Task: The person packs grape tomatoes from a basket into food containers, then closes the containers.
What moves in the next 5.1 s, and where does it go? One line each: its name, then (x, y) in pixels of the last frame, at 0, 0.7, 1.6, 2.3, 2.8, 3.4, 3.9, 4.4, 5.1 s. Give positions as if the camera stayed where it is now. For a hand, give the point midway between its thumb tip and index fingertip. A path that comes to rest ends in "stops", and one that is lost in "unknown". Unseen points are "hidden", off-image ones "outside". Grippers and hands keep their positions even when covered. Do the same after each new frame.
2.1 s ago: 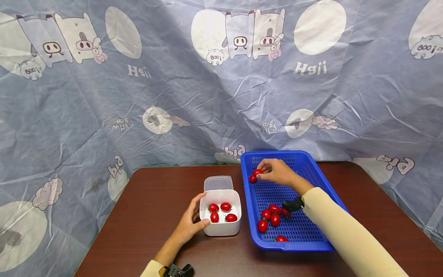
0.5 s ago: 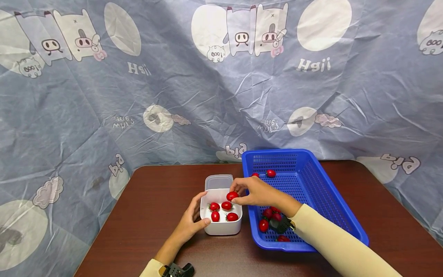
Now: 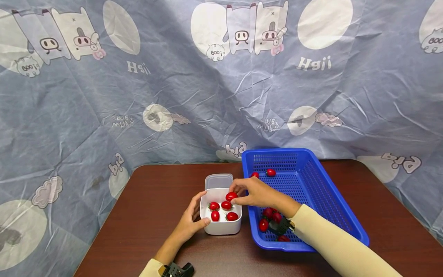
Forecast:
red grape tomato: (231, 196) (221, 216) stops
right hand: (235, 199) (235, 198) (236, 191) (249, 174) (259, 168) (270, 166) (277, 169) (277, 172) (276, 177)

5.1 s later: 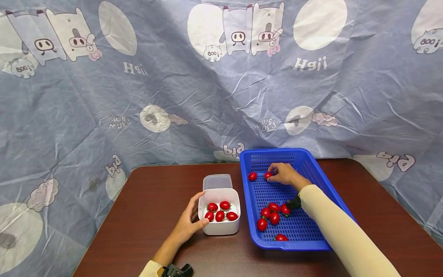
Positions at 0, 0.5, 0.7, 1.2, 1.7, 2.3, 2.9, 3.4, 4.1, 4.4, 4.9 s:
red grape tomato: (268, 176) (269, 177) (268, 177) (268, 177) (267, 174) (267, 170) (260, 169) (247, 174) (232, 184) (232, 187) (231, 190)
right hand: (273, 177) (273, 180) (273, 180) (272, 178) (272, 176) (271, 173) (263, 172) (250, 177) (235, 187) (234, 190) (234, 193)

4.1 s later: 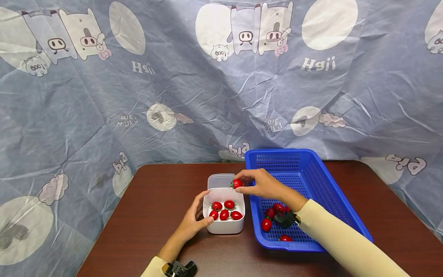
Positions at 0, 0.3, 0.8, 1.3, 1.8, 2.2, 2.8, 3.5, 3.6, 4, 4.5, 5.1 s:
red grape tomato: (237, 184) (237, 187) (236, 190) (236, 207) stops
right hand: (240, 187) (239, 189) (239, 193) (239, 193) (239, 193) (239, 192) (245, 173) (256, 163) (256, 162) (261, 165) (262, 170) (262, 174)

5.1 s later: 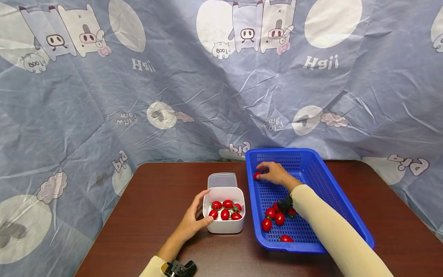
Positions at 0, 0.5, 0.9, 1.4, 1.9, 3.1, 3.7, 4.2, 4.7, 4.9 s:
red grape tomato: (258, 176) (258, 176) (257, 177) (258, 176) (259, 176) (259, 172) (249, 173) (237, 186) (231, 196) (231, 197)
right hand: (262, 173) (261, 176) (261, 177) (261, 177) (262, 177) (262, 173) (251, 175) (239, 188) (233, 199) (233, 200)

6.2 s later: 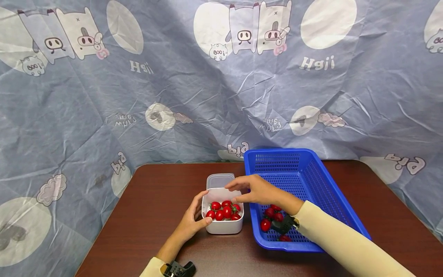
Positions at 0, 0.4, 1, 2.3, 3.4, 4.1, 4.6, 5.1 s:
red grape tomato: (276, 207) (276, 207) (276, 207) (276, 207) (277, 207) (276, 205) (275, 199) (273, 192)
right hand: (234, 195) (247, 189) (267, 190) (279, 203) (281, 208) (281, 206) (279, 200) (277, 194)

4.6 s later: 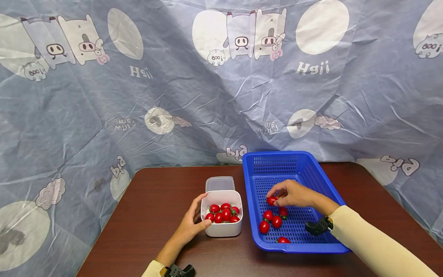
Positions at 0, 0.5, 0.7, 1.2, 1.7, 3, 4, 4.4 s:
red grape tomato: (273, 201) (271, 193) (268, 191) (253, 189) (233, 196) hidden hidden hidden
right hand: (277, 202) (275, 195) (273, 192) (258, 190) (238, 197) (231, 201) (265, 196) (276, 198)

